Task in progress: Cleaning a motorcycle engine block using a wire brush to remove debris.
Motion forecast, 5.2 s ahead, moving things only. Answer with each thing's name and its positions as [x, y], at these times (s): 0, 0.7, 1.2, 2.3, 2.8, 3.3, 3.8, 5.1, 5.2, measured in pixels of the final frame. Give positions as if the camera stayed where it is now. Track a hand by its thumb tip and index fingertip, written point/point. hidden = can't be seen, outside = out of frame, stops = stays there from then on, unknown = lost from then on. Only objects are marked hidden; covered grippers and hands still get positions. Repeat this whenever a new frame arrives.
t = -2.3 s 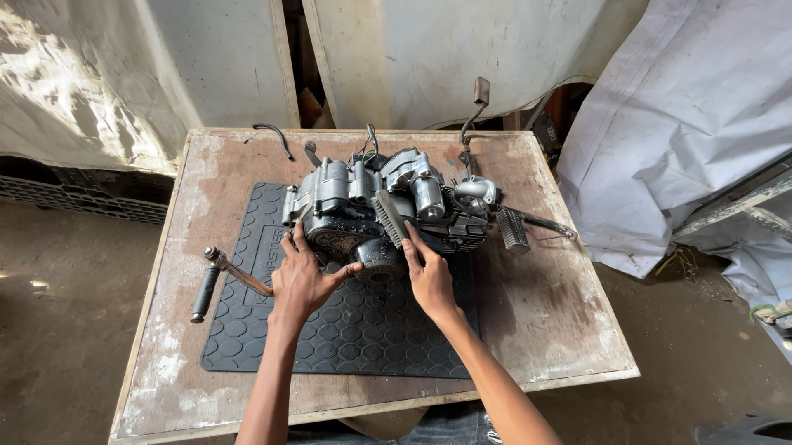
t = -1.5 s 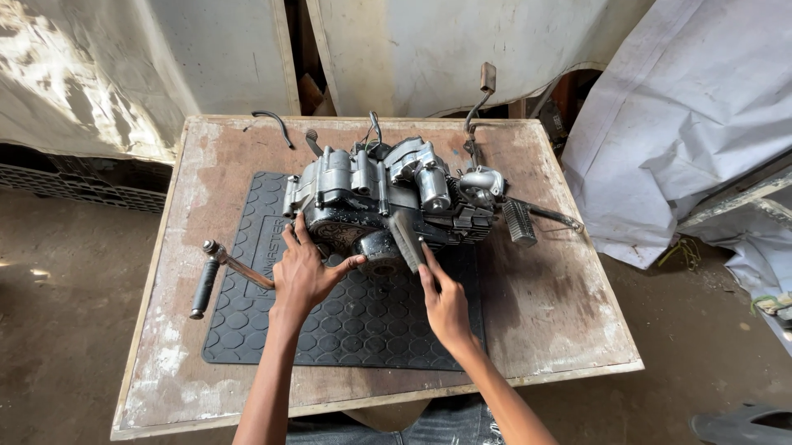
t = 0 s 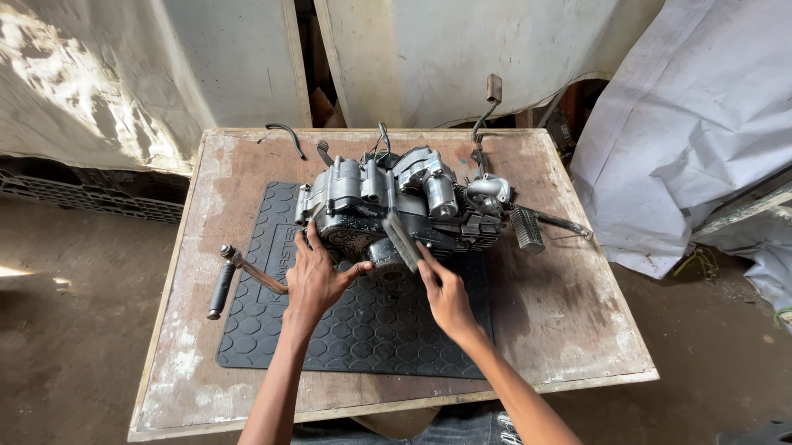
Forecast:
gray wire brush: [402, 242] [405, 245] [425, 275] [413, 235] [402, 213] [395, 234] [379, 279] [416, 239] [411, 224]
right hand: [421, 265]/[415, 246] [418, 273]/[419, 247] [438, 298]/[437, 274] [429, 258]/[425, 240] [416, 238]/[415, 221] [412, 260]/[408, 240] [396, 302]/[393, 278] [430, 263]/[429, 242] [424, 249]/[422, 230]

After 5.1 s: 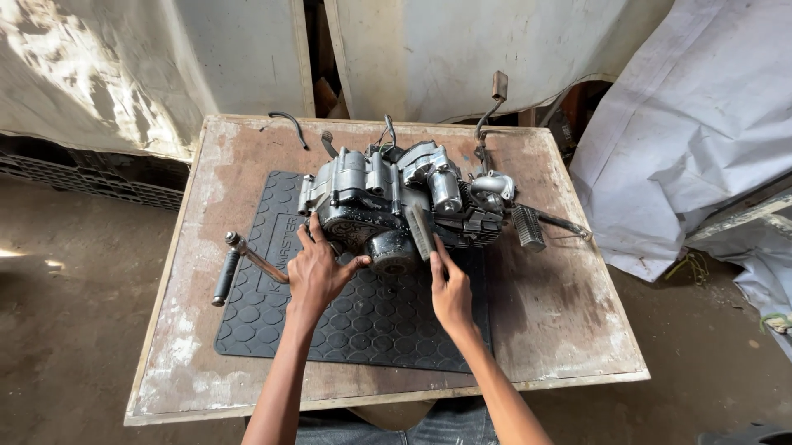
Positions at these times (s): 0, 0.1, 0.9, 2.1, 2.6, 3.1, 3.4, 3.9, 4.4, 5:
gray wire brush: [420, 232] [415, 217] [419, 226] [419, 219] [417, 212] [421, 223] [420, 227] [417, 212] [414, 214] [408, 209]
right hand: [433, 257]/[433, 236] [427, 243]/[426, 224] [433, 249]/[430, 233] [433, 244]/[431, 227] [430, 237]/[428, 216] [434, 248]/[433, 228] [432, 251]/[431, 230] [430, 239]/[428, 217] [429, 239]/[426, 219] [423, 234]/[420, 215]

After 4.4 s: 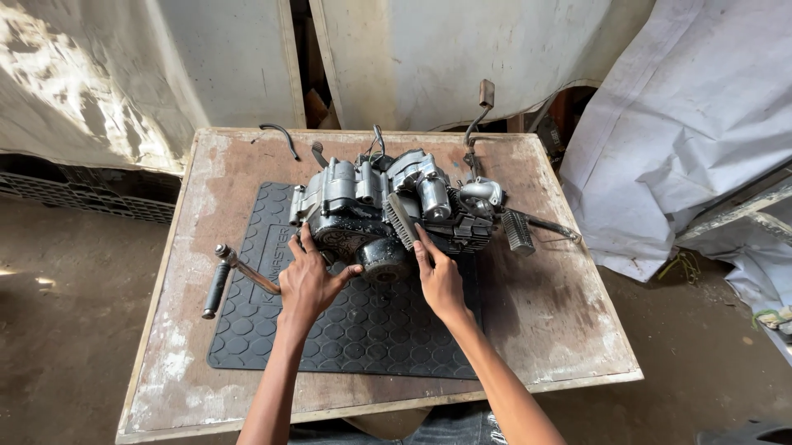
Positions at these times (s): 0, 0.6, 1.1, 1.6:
gray wire brush: [401, 221] [394, 217] [401, 238] [411, 259]
right hand: [416, 246]/[413, 227] [410, 241]/[407, 222] [417, 262]/[413, 242] [427, 284]/[422, 262]

